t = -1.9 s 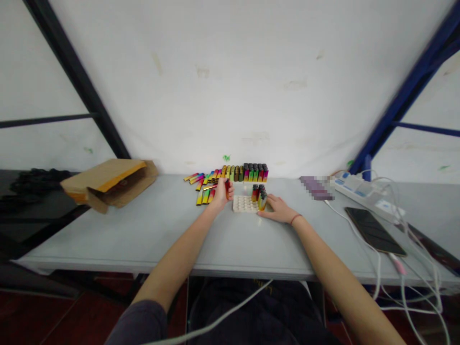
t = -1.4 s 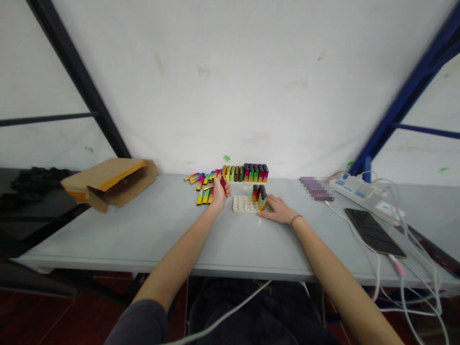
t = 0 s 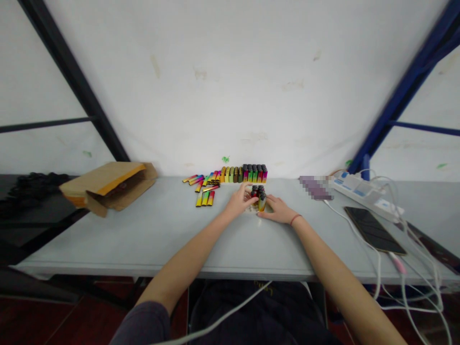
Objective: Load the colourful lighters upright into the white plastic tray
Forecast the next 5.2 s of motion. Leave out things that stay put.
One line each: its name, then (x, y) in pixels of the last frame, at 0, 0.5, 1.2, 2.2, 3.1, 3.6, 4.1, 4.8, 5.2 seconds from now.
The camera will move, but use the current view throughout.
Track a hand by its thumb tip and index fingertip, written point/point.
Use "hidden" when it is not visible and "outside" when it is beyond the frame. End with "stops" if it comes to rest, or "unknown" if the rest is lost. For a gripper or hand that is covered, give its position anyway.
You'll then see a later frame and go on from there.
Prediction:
red and gold lighter: (211, 197) (214, 195) (219, 193) (228, 190) (230, 189) (232, 189) (241, 193) (254, 199) (255, 200)
left hand: (257, 198)/(254, 188) (223, 189)/(224, 188) (221, 196)/(218, 193) (231, 178)/(232, 185) (231, 184)/(230, 187) (233, 186)/(232, 189) unknown

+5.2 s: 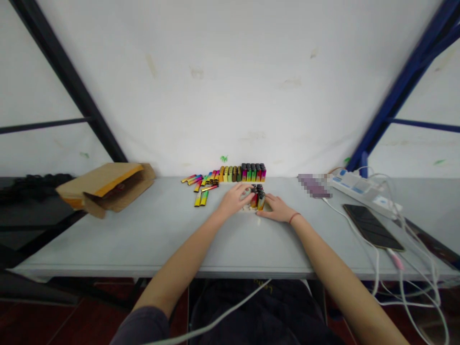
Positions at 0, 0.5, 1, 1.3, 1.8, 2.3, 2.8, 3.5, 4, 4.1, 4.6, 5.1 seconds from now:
green and gold lighter: (204, 198) (205, 200) (222, 188) (223, 187) (228, 189) (227, 191) (229, 194) (230, 193) (237, 195) (239, 195) (247, 197) (254, 202)
left hand: (251, 194)/(252, 190) (208, 198)/(204, 196) (229, 187)/(225, 185) (231, 184)/(227, 181) (226, 176)/(229, 185) (228, 178)/(229, 186) (233, 184)/(231, 189) (232, 183)/(231, 188) (232, 184)/(230, 188) (235, 183)/(232, 184) (250, 189)/(253, 188) (254, 198)/(259, 196)

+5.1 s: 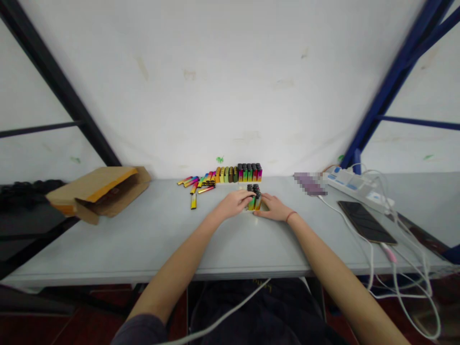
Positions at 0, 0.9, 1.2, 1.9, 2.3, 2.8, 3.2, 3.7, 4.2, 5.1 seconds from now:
gold lighter: (193, 201) (194, 203) (204, 200) (218, 188) (218, 192) (218, 191) (219, 192) (214, 191) (223, 192) (244, 192)
left hand: (251, 199)/(257, 197) (198, 200)/(193, 205) (213, 198)/(205, 198) (219, 174)/(222, 182) (213, 176)/(220, 189) (216, 180)/(218, 191) (216, 182)/(220, 190) (210, 182)/(216, 188) (223, 176)/(223, 182) (239, 189)/(243, 184)

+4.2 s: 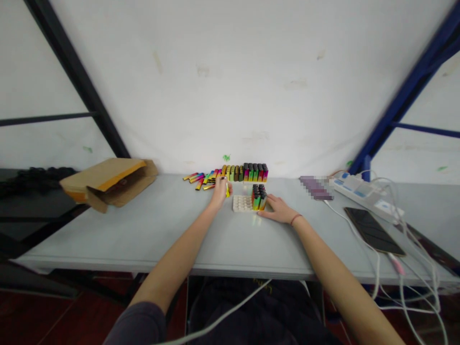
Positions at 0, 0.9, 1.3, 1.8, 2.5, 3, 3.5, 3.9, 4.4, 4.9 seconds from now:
gold lighter: (227, 190) (248, 192) stops
red and gold lighter: (208, 188) (208, 188) (214, 188) (220, 186) (225, 188) (225, 191) (227, 188) (225, 188) (232, 191) (249, 195)
left hand: (228, 174)/(228, 180) (244, 188)/(248, 183) (220, 189)/(220, 188) (223, 176)/(222, 179) (223, 177)/(226, 183) (223, 173)/(228, 187) (226, 179)/(227, 189) (223, 179)/(225, 189) (233, 177)/(235, 186) (249, 192)/(250, 190)

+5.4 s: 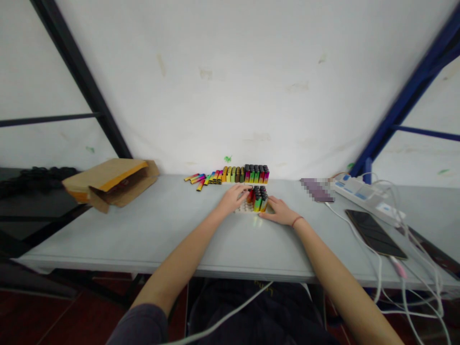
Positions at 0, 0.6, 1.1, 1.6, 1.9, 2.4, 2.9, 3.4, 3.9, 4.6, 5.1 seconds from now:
bunch of colourful lighters: (197, 178) (194, 178) (196, 178) (200, 191) (209, 190) (212, 188) (209, 191) stops
green and gold lighter: hidden hidden hidden (210, 196) (219, 194) (223, 190) hidden hidden hidden (224, 188) (222, 187)
left hand: (248, 192)/(252, 190) (203, 180)/(205, 177) (207, 181)/(207, 177) (209, 200)/(211, 194) (222, 198)/(222, 190) (225, 196)/(224, 188) (230, 192)/(227, 189) (230, 194)/(230, 192) unknown

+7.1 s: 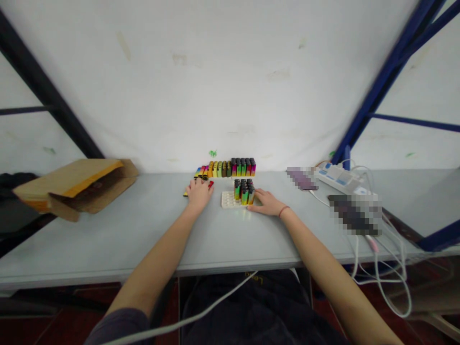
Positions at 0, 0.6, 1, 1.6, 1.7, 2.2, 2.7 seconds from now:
red and gold lighter: (210, 186) (214, 182) (212, 184) (211, 185) (210, 184) (210, 185) (237, 191)
left hand: (212, 186)/(211, 187) (218, 173)/(217, 179) (209, 171)/(212, 185) (208, 174)/(211, 186) (206, 172)/(211, 186) (208, 173)/(212, 185) (236, 184)/(237, 183)

